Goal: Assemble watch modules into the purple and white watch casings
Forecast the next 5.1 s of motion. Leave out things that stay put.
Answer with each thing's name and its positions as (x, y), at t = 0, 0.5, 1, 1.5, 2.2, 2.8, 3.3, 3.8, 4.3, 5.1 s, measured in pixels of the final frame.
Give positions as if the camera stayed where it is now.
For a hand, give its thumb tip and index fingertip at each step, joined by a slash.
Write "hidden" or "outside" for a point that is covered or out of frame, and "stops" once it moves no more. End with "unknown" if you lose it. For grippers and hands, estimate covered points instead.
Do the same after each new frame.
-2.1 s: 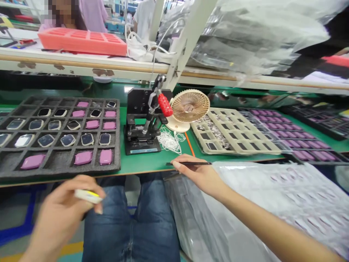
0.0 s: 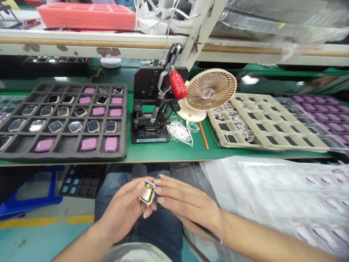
black tweezers: (201, 228) (192, 196) (192, 198) (212, 180) (237, 123) (249, 120) (245, 120) (225, 152) (186, 218) (172, 201)
white watch case with module: (147, 192) (148, 187) (148, 190) (140, 182) (145, 196) (146, 199) (149, 202) (151, 201) (159, 201) (159, 205)
left hand: (145, 184)/(154, 181) (149, 181)/(153, 179) (148, 185)/(153, 181) (141, 178)/(144, 175) (148, 194)/(148, 189) (150, 199)/(148, 193) (153, 203)/(149, 196) (158, 206)/(150, 194) (163, 207)/(160, 191) (153, 205)/(162, 193)
right hand: (169, 208)/(158, 202) (172, 193)/(162, 187) (170, 196)/(161, 191) (187, 173)/(180, 170) (223, 117)/(210, 125) (239, 124)/(244, 124) (236, 121)/(242, 120) (245, 119)/(247, 119) (172, 203)/(166, 200) (162, 207)/(163, 199)

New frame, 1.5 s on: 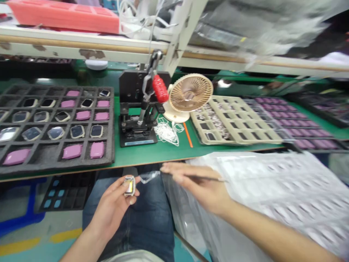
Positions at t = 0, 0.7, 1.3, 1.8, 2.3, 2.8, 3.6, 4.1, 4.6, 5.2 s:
black tweezers: (195, 177) (214, 122) (224, 119) (221, 119) (206, 149) (174, 217) (161, 201) (168, 196) (219, 242) outside
white watch case with module: (130, 186) (135, 199) (136, 202) (140, 205) (141, 204) (148, 203) (149, 206) (150, 212) (165, 219) (168, 250)
left hand: (130, 181)/(133, 178) (138, 196)/(138, 191) (140, 201)/(138, 195) (143, 205)/(140, 198) (148, 208)/(140, 197) (152, 208)/(149, 192) (143, 207)/(152, 194) (147, 211)/(158, 200) (170, 221)/(164, 210) (175, 258)/(169, 235)
right hand: (173, 173)/(167, 170) (203, 117)/(193, 125) (217, 123)/(220, 123) (214, 121)/(219, 119) (221, 118)/(222, 118) (160, 203)/(155, 201) (151, 208)/(153, 200) (156, 216)/(155, 207) unknown

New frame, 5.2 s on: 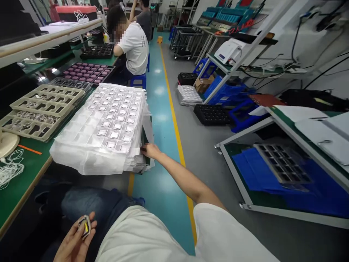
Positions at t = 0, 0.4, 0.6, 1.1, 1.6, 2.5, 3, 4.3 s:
black tweezers: (143, 148) (146, 148) (159, 157) (78, 208) (52, 219) (28, 251) (33, 250) outside
white watch case with module: (85, 226) (90, 220) (90, 218) (54, 245) (24, 256) (4, 260) (10, 254) outside
white watch back cover: hidden hidden (153, 161) (66, 222) (38, 231) (7, 255) (11, 252) outside
left hand: (85, 224)/(85, 216) (85, 216)/(88, 204) (85, 217)/(91, 204) (48, 244)/(65, 224) (14, 261)/(32, 236) outside (3, 259)/(5, 249) outside
right hand: (141, 152)/(142, 148) (143, 150)/(145, 148) (151, 160)/(152, 161) (64, 217)/(65, 216) (36, 239)/(42, 228) (21, 252)/(3, 260) (33, 240)/(11, 249) unknown

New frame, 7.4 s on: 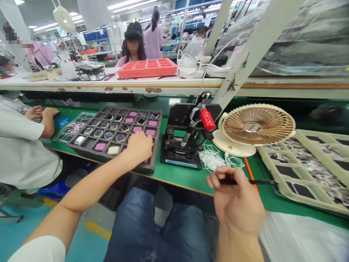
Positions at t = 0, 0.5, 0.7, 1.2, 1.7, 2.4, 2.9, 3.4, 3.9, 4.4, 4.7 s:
black tweezers: (245, 182) (221, 195) (207, 211) (195, 221) (194, 223) (242, 179) outside (346, 188) (280, 151) (300, 164) (215, 253)
white watch case with module: (143, 141) (140, 140) (156, 172) (164, 190) (166, 193) (175, 205) (180, 215) (185, 236) (172, 227) (181, 217) (187, 210)
left hand: (151, 143)/(148, 141) (143, 137)/(146, 135) (160, 170)/(161, 163) (172, 191)/(170, 180) (173, 194)/(172, 183) (179, 202)/(179, 195) (179, 206)/(185, 205) (184, 227)/(188, 223) (171, 216)/(174, 216) (178, 208)/(180, 204) (186, 203)/(185, 198)
right hand: (237, 167)/(219, 169) (206, 186)/(202, 179) (184, 198)/(186, 192) (175, 203)/(173, 193) (174, 205)/(173, 196) (232, 167)/(230, 167) (275, 250)/(253, 232) (328, 188)/(332, 192) (279, 158)/(291, 157) (298, 172)/(295, 171) (212, 235)/(204, 231)

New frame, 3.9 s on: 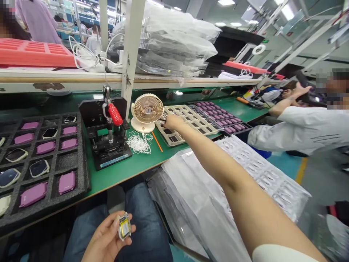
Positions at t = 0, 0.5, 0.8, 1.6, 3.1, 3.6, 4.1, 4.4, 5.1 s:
black tweezers: (162, 120) (169, 126) (154, 218) (144, 214) hidden hidden hidden outside (149, 220)
white watch case with module: (124, 226) (128, 210) (130, 200) (135, 208) outside (172, 255) outside outside (125, 242)
white watch back cover: hidden hidden hidden hidden hidden hidden hidden outside (134, 223)
left hand: (120, 218)/(124, 213) (123, 206)/(124, 198) (127, 196)/(126, 190) (136, 209)/(131, 195) outside/(172, 244) (174, 252)/(167, 234) unknown
right hand: (163, 125)/(167, 122) (170, 130)/(169, 130) (149, 205)/(144, 207) (141, 215)/(138, 204) (233, 240)/(237, 236) unknown

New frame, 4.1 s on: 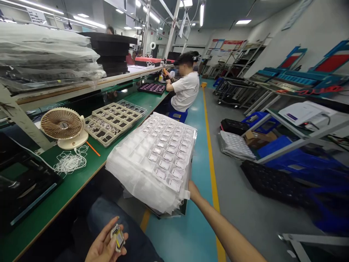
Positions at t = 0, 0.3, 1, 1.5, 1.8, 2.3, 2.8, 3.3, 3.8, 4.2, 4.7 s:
black tweezers: hidden (201, 212) (87, 231) (84, 229) (74, 254) (72, 261) outside outside (59, 215) outside (33, 186)
white watch case with module: (125, 242) (126, 244) outside (48, 261) (48, 258) (49, 257) (52, 252) (49, 258) (49, 235) (44, 199) (36, 213)
white watch back cover: hidden (197, 218) (72, 248) (67, 237) (53, 250) (53, 251) (53, 251) (50, 255) (48, 234) (44, 199) (35, 212)
right hand: (178, 182)/(180, 180) (194, 211)/(193, 214) (79, 251)/(79, 237) (69, 249)/(65, 239) (61, 260)/(46, 257) (63, 257)/(43, 257) (74, 249)/(50, 258) (58, 260)/(61, 261) (44, 228)/(65, 232) outside (29, 185)/(18, 188)

